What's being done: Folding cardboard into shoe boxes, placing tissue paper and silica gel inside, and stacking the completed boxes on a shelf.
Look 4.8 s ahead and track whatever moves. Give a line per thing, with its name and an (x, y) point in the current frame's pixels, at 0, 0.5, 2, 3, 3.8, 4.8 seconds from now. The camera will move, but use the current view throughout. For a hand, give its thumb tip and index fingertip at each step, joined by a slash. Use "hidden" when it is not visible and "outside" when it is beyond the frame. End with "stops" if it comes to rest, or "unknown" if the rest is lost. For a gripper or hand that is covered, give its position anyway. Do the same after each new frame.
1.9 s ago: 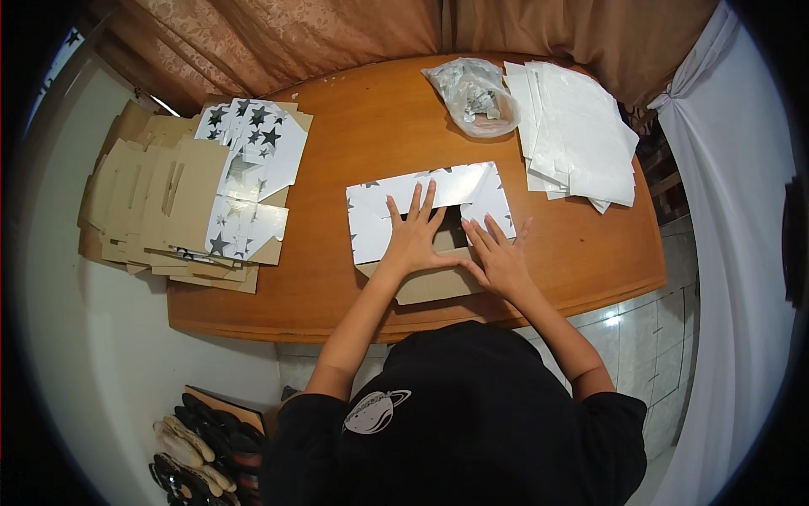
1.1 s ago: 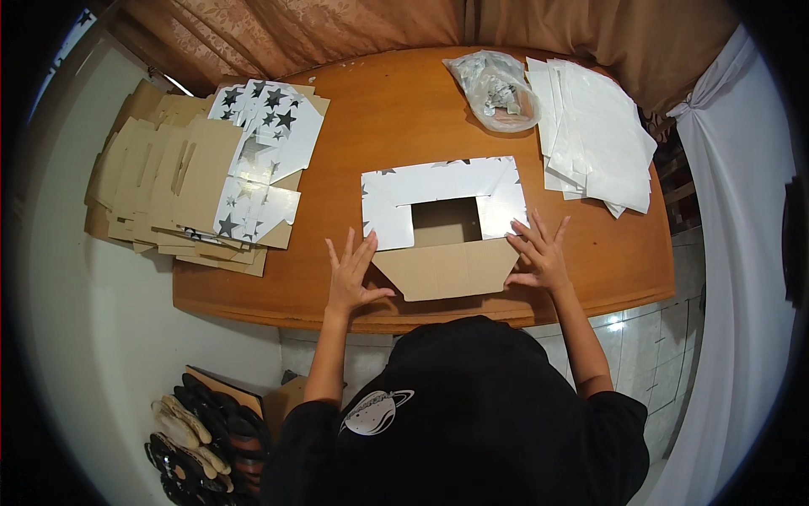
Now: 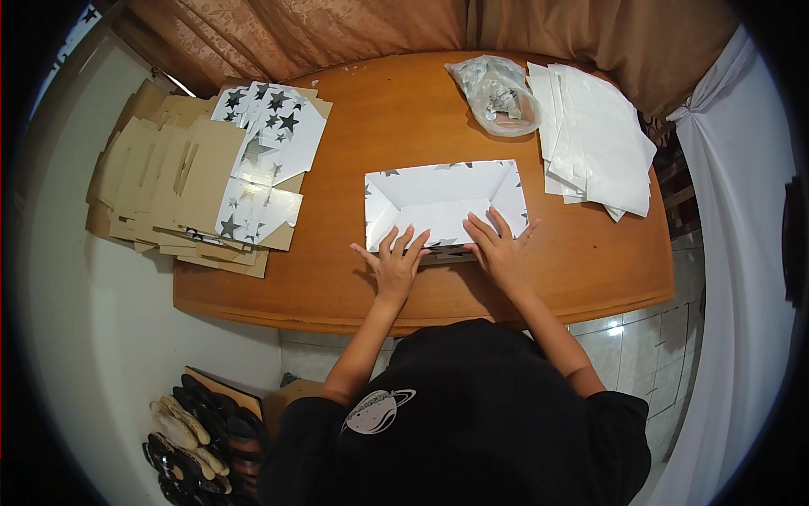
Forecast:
star-patterned shoe box: (445, 211) (447, 209) (476, 212) (558, 152) (457, 211) (448, 181)
left hand: (426, 253)/(426, 235) (428, 254)/(423, 234) (500, 251)/(540, 206) (465, 208)/(412, 154) (375, 186)/(375, 170) (568, 214)/(574, 195)
right hand: (467, 247)/(468, 223) (467, 248)/(468, 224) (529, 255)/(551, 228) (501, 231)/(545, 165) (461, 293)/(452, 274) (578, 222)/(584, 208)

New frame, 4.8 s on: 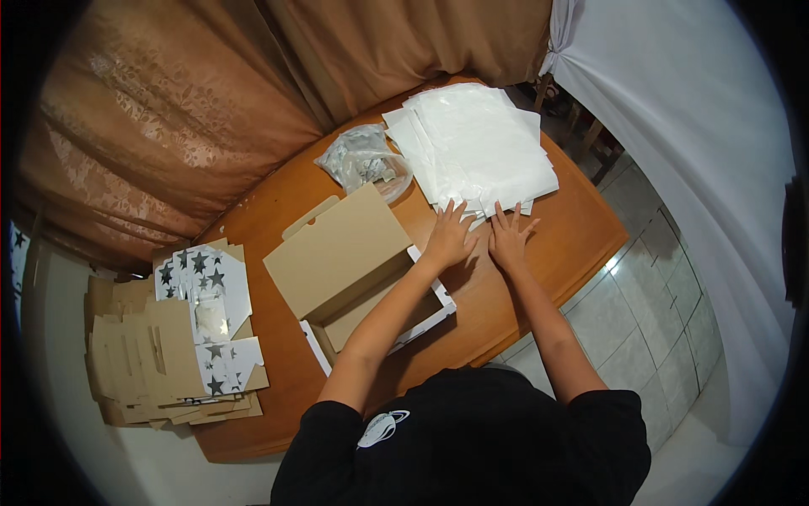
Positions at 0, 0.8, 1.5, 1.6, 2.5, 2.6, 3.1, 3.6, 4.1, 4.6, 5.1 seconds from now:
white tissue paper sheet: (478, 147) (485, 207) (400, 234) (379, 253) (353, 278) (352, 278) stops
left hand: (477, 239)/(475, 217) (459, 203)/(453, 191) (371, 260)/(359, 236) (350, 281)/(341, 260) (322, 310)/(305, 301) (323, 310)/(305, 300) (306, 286)/(280, 278) (298, 272)/(284, 266) (313, 279)/(293, 268) (378, 312)/(357, 277) (311, 282)/(276, 275)
right hand: (496, 233)/(495, 217) (476, 284)/(465, 270) (467, 229)/(466, 207) (445, 241)/(440, 223) (414, 269)/(408, 252) (414, 268)/(407, 255) (407, 265)/(397, 254) (403, 262)/(397, 247) (409, 262)/(403, 245) (406, 290)/(368, 260) (392, 242)/(393, 210)

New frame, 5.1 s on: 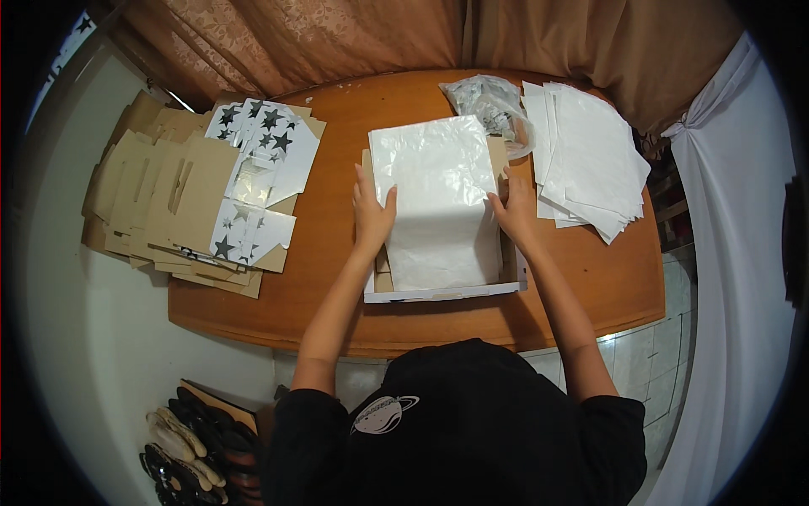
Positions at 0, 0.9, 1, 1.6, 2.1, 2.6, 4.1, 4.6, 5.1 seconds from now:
white tissue paper sheet: (435, 202) (441, 204) (441, 205) (437, 207) (440, 213) (442, 223) stops
left hand: (393, 190)/(359, 165) (390, 185)/(378, 173) (388, 189)/(376, 178) (446, 253)/(455, 238) (431, 283)/(461, 256) (422, 299)/(461, 277) (497, 168)/(501, 156) (499, 147)/(496, 146) (468, 116)/(469, 118)
right hand: (492, 196)/(507, 169) (497, 206)/(504, 203) (497, 211)/(504, 205) (471, 214)/(466, 188) (465, 222)/(451, 197) (456, 244)/(441, 226) (521, 166)/(519, 159) (502, 146)/(501, 135) (501, 158)/(500, 151)

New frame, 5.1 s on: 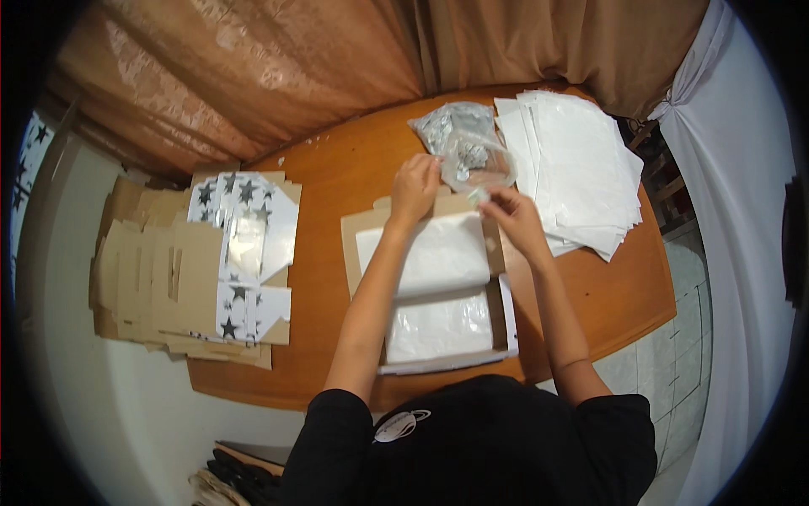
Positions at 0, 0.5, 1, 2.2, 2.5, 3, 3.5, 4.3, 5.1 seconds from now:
white tissue paper sheet: (434, 290) (434, 290) (429, 283) (429, 345) (425, 346) (425, 346) hidden hidden hidden
small silica gel packet: (478, 196) (412, 317) (412, 317) hidden hidden hidden hidden hidden hidden
left hand: (438, 165)/(440, 165) (353, 255)/(334, 240) (379, 267)/(357, 239) (381, 344)/(388, 332) (349, 295)/(339, 282) (303, 279)/(355, 280) (402, 361)/(370, 318) (410, 346)/(394, 330) (427, 343)/(423, 334)
right hand: (480, 206)/(479, 196) (484, 237)/(494, 216) (478, 245)/(484, 220) (507, 331)/(504, 334) (504, 260)/(509, 235) (514, 213)/(477, 246) (478, 339)/(476, 296) (470, 326)/(472, 302) (441, 330)/(437, 319)

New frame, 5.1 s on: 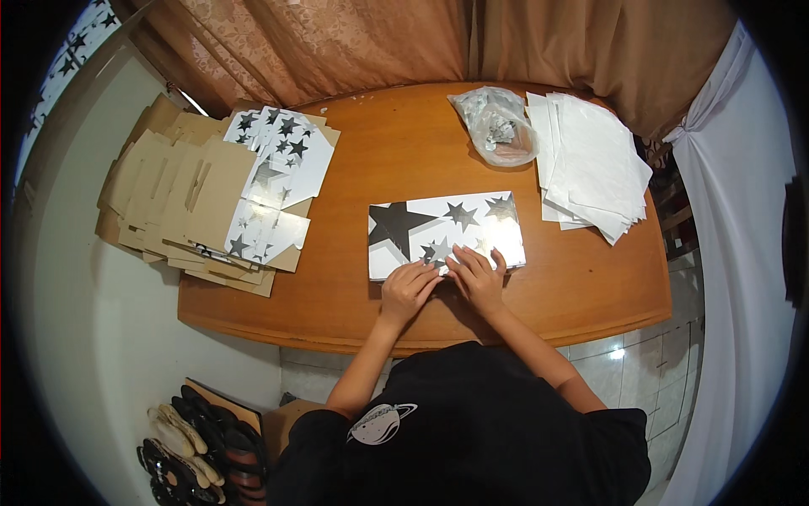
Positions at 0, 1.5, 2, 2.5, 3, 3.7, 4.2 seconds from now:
star-patterned shoe box: (445, 237) (445, 226) (425, 265) (254, 223) (70, 306) hidden hidden
left hand: (437, 283)/(436, 273) (486, 275)/(522, 217) (445, 315)/(479, 207) (259, 308)/(231, 257) (167, 397)/(119, 410) unknown
right hand: (452, 274)/(451, 261) (511, 295)/(517, 264) (510, 249)/(478, 227) (366, 240)/(356, 217) (141, 323)/(118, 309) unknown

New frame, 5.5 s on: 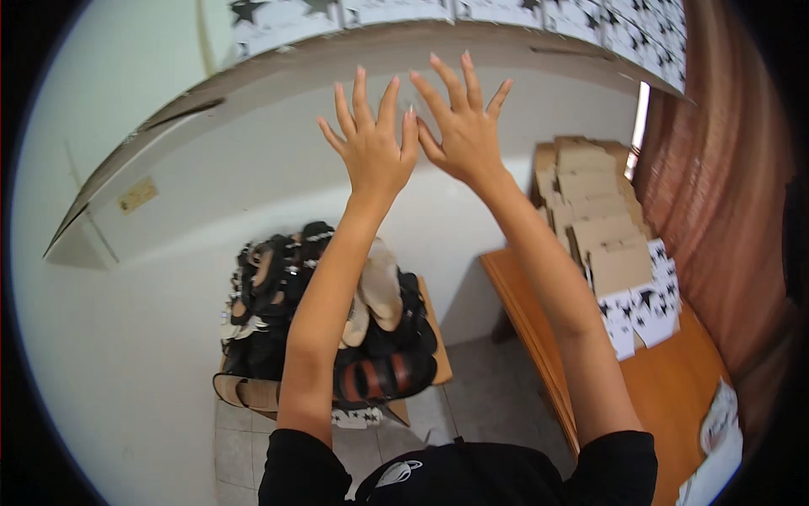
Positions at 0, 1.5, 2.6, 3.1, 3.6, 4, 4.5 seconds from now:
flat star-patterned cardboard box blank: (642, 304) (648, 309) (648, 409) (650, 420) (650, 425) (674, 445) (675, 467)
left hand: (412, 118)/(398, 84) (606, 336)/(605, 312) (606, 470)/(618, 459) (612, 449)/(623, 428) unknown
right hand: (417, 120)/(416, 81) (592, 383)/(598, 370) (628, 463)/(641, 460) (625, 453)/(651, 450) (637, 459)/(651, 443) (653, 491)/(677, 485) (653, 497)/(670, 498)

